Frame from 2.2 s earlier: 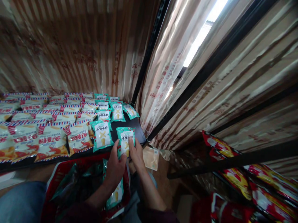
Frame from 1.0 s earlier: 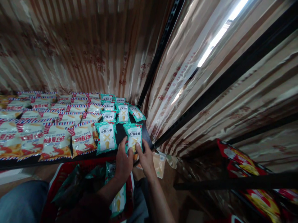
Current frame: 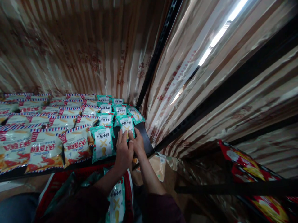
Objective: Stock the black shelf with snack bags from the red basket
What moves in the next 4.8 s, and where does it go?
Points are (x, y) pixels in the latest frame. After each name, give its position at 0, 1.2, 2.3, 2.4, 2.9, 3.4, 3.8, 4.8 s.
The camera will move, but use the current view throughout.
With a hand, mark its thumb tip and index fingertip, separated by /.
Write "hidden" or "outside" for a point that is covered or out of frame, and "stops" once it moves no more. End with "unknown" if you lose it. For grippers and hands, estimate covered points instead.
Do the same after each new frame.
teal and white snack bag: (127, 129) (125, 123) (125, 122) (125, 122) (123, 121) (124, 121) (124, 122) (122, 123)
left hand: (130, 141)/(128, 131) (130, 133)/(129, 126) (128, 134)/(127, 126) (127, 134)/(126, 126) (126, 133)/(123, 126) (126, 134)/(125, 125) (127, 134)/(124, 126) (127, 169)/(128, 156)
right hand: (130, 131)/(131, 127) (128, 126)/(129, 123) (129, 121)/(130, 120) (129, 121)/(130, 120) (125, 120)/(128, 118) (126, 121)/(128, 117) (126, 123)/(128, 119) (129, 148)/(129, 142)

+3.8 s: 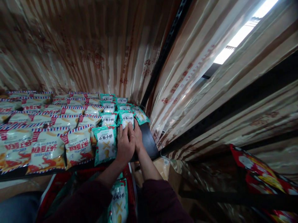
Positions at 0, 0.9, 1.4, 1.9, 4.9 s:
teal and white snack bag: hidden hidden outside (68, 215) (83, 217)
left hand: (131, 136)/(128, 127) (131, 175)/(132, 160) (98, 222)/(101, 217) (68, 204)/(68, 190) (86, 202)/(85, 197)
right hand: (130, 124)/(132, 119) (133, 151)/(133, 144) (105, 198)/(102, 190) (87, 218)/(85, 219) (90, 209)/(93, 199)

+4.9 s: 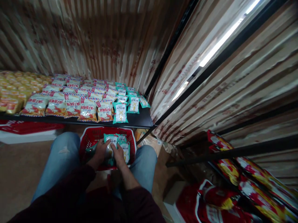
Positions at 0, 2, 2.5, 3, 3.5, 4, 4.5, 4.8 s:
teal and white snack bag: (110, 144) (107, 142) (106, 146) (110, 148) (114, 145) (115, 144) (116, 145) (120, 144)
right hand: (112, 144)/(112, 143) (115, 144)/(112, 142) (112, 147)/(110, 146) (110, 147)/(111, 144) (117, 148)/(120, 142) (119, 147)/(120, 142) (118, 148)/(121, 143) (126, 146)/(124, 142)

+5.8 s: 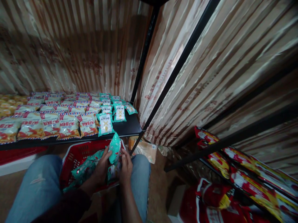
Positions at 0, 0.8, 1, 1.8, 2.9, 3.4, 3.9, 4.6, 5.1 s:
teal and white snack bag: (115, 148) (124, 137) (124, 134) (124, 123) (121, 121) stops
left hand: (112, 151)/(115, 148) (120, 140)/(118, 132) (121, 137)/(119, 130) (124, 128)/(122, 121) (125, 126)/(122, 118) (122, 129)/(124, 119) (122, 130)/(123, 121) (124, 127)/(126, 119) (124, 127)/(125, 118)
right hand: (124, 155)/(121, 150) (125, 143)/(127, 137) (126, 139)/(129, 133) (128, 125)/(129, 122) (125, 124)/(125, 120) (129, 116)/(128, 114) (127, 113)/(125, 111) (132, 107)/(126, 106) (131, 104)/(124, 105)

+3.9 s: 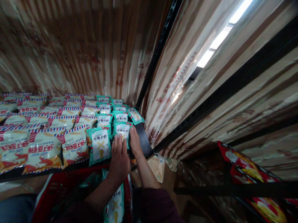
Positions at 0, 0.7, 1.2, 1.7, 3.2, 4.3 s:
left hand: (125, 154)/(127, 140) (128, 150)/(130, 137) (127, 149)/(130, 136) (128, 151)/(131, 137) outside/(90, 211) outside
right hand: (132, 128)/(129, 123) (139, 118)/(130, 115) (137, 113)/(127, 113) (141, 119)/(132, 117) (97, 204)/(92, 206) (103, 219)/(98, 219)

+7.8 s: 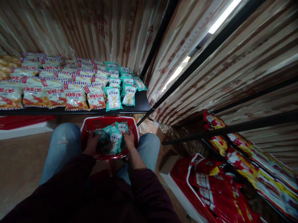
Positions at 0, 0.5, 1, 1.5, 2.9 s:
teal and white snack bag: (115, 142) (105, 134) (112, 138) (116, 134) (112, 141)
left hand: (101, 134)/(98, 130) (101, 137)/(101, 128) (114, 146)/(113, 132) (106, 138)/(108, 136) (106, 131)/(104, 128)
right hand: (125, 132)/(125, 128) (116, 133)/(113, 132) (112, 133)/(110, 132) (119, 131)/(116, 129) (116, 135)/(118, 138)

